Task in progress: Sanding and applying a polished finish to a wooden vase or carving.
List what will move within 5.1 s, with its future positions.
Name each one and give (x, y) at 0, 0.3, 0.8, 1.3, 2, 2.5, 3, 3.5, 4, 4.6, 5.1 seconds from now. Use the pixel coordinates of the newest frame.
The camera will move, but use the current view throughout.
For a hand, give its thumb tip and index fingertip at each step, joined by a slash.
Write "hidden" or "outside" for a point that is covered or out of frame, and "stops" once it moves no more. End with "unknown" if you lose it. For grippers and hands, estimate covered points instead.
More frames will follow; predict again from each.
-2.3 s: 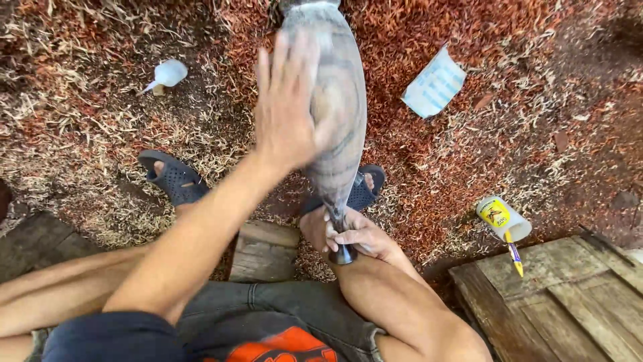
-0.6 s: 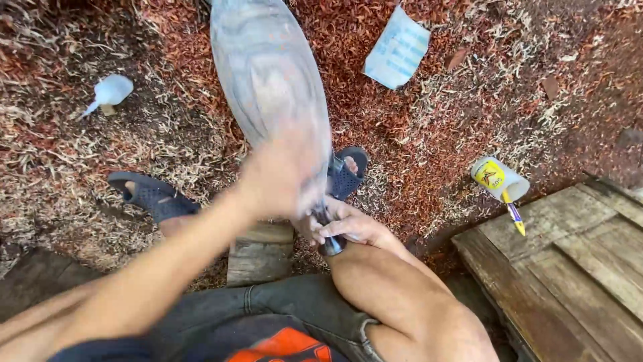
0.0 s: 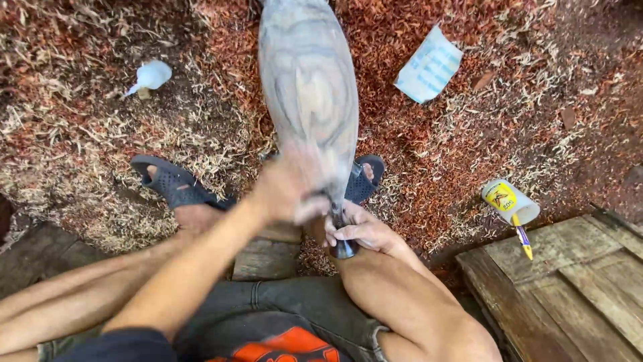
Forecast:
gray wooden vase: (313, 101) (313, 91) (321, 89) (314, 89) (309, 79) (305, 87) (315, 89) (318, 82) (312, 88) (317, 99) (321, 88)
small gray sandpaper piece: (323, 171) (327, 170) (340, 180) (335, 142) (307, 123) (304, 63) outside (305, 24) (344, 154) (303, 29) (297, 20)
left hand: (331, 192)/(333, 159) (328, 201)/(333, 158) (346, 204)/(357, 164) (330, 157)/(332, 117) (342, 158)/(323, 103) (343, 152)/(340, 109) (333, 85)/(328, 35) (347, 114)/(340, 66) (361, 185)/(354, 133) (322, 86)/(314, 44) (338, 98)/(329, 65)
right hand: (340, 238)/(335, 235) (337, 228)/(324, 207) (339, 229)/(328, 210) (328, 218)/(321, 217) (332, 215)/(325, 211) (328, 225)/(318, 225) (330, 220)/(323, 225) (332, 214)/(315, 206) (336, 215)/(319, 208) (333, 224)/(322, 219) (317, 208)/(327, 207)

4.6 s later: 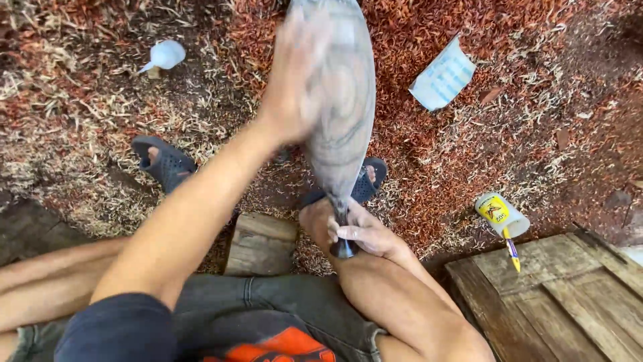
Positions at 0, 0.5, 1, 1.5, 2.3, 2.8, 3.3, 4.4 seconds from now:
gray wooden vase: (336, 101) (333, 89) (326, 81) (322, 85) (322, 74) (325, 91) (318, 80) (291, 85)
small gray sandpaper piece: (327, 28) (321, 19) (340, 131) (333, 176) (341, 150) (360, 33) outside (287, 139)
left hand: (338, 88)/(335, 45) (353, 102)/(346, 68) (350, 178)/(353, 122) (339, 209)/(349, 166) (348, 197)/(346, 142) (351, 41)/(359, 37) (325, 204)/(324, 207) (234, 238)/(235, 206)
right hand: (341, 228)/(328, 222) (318, 209)/(328, 210) (319, 215)/(314, 199) (323, 225)/(313, 202) (322, 227)/(313, 201) (359, 131)/(410, 74) (339, 15)/outside (277, 167)/(263, 122)

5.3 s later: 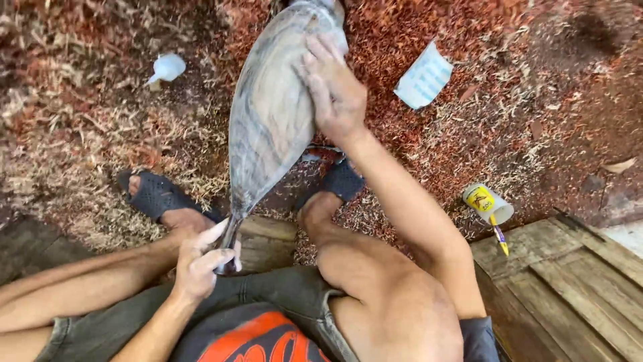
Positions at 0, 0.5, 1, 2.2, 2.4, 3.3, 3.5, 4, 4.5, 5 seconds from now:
gray wooden vase: (279, 106) (281, 101) (272, 101) (288, 101) (291, 95) (287, 105) (294, 95) (292, 105) (282, 107) (283, 100)
small gray sandpaper piece: (313, 66) (269, 163) (275, 134) (323, 66) (274, 155) (308, 66) (264, 151) (282, 129) (313, 21) (288, 122)
left hand: (230, 251)/(239, 218) (222, 247)/(236, 214) (217, 248)/(230, 214) (241, 246)/(240, 215) (244, 246)/(243, 216) (245, 246)/(241, 213) (245, 242)/(239, 210) (242, 240)/(237, 210) stops
right hand: (309, 91)/(300, 82) (279, 169)/(266, 160) (285, 155)/(274, 153) (308, 134)/(294, 127) (281, 151)/(270, 126) (290, 129)/(279, 110) (276, 158)/(260, 144) (288, 152)/(283, 148) (286, 86)/(279, 69) (286, 166)/(268, 143)

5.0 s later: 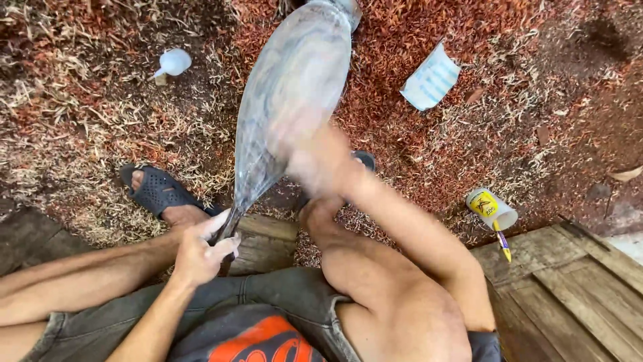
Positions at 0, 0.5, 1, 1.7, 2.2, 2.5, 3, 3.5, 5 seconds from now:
small gray sandpaper piece: (296, 126) (289, 161) (349, 60) (340, 57) (324, 96) (287, 153) (342, 48) (332, 80) (280, 185)
right hand: (291, 170)/(275, 145) (296, 159)/(276, 140) (309, 105)/(297, 82) (343, 71)/(346, 49) (331, 112)/(319, 104) (305, 146)/(290, 125) (337, 89)/(330, 71) (318, 139)/(326, 51) (313, 122)/(307, 105)

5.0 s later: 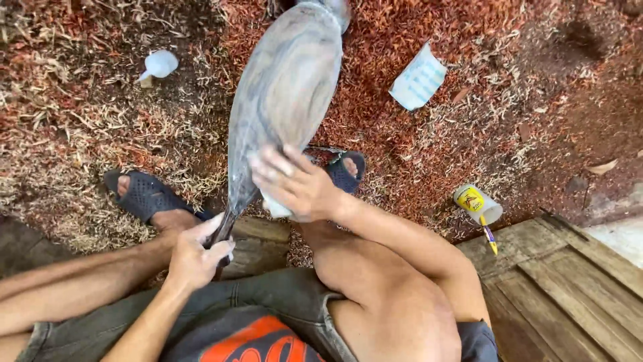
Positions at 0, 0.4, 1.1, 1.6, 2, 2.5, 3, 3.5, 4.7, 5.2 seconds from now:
gray wooden vase: (281, 103) (284, 105) (291, 101) (294, 114) (296, 110) (291, 107) (289, 101) (286, 109) (277, 105) (283, 107)
small gray sandpaper piece: (275, 191) (284, 192) (249, 182) (273, 142) (283, 162) (327, 96) (272, 218) (307, 162) (318, 102) (306, 164)
left hand: (232, 244)/(232, 212) (234, 245)/(232, 214) (245, 243)/(239, 213) (247, 246)/(239, 216) (250, 249)/(243, 218) (245, 241)/(239, 211) (247, 249)/(248, 223) stops
right hand: (304, 128)/(298, 111) (289, 165)/(274, 147) (260, 178)/(247, 155) (292, 132)/(277, 117) (290, 143)/(277, 130) (296, 129)/(284, 109) (278, 198)/(272, 197) (285, 189)/(275, 170) (297, 166)/(284, 151) (299, 155)/(290, 139)

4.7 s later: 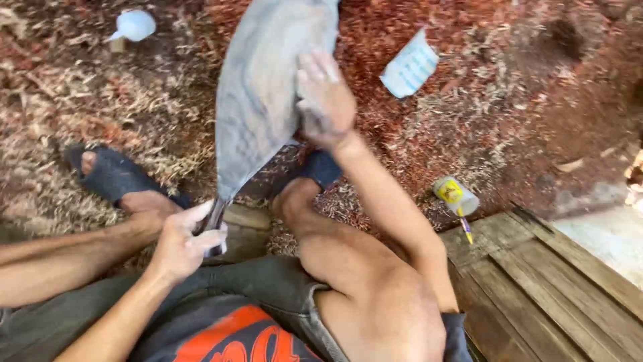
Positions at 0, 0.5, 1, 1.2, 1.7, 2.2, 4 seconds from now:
gray wooden vase: (269, 90) (276, 93) (281, 84) (283, 78) (289, 68) (292, 71) (291, 108)
small gray sandpaper piece: (311, 90) (297, 152) (289, 147) (290, 94) (254, 147) (288, 42) (441, 105)
left hand: (226, 234)/(231, 213) (229, 238)/(235, 211) (236, 216)/(235, 209) (246, 205)/(245, 200) (256, 201)/(255, 187) (266, 201)/(267, 197) (329, 121)/(322, 79)
right hand: (287, 155)/(274, 140) (291, 143)/(283, 125) (297, 116)/(287, 101) (287, 126)/(271, 92) (263, 136)/(249, 122) (280, 75)/(278, 50) (464, 99)/(461, 92)

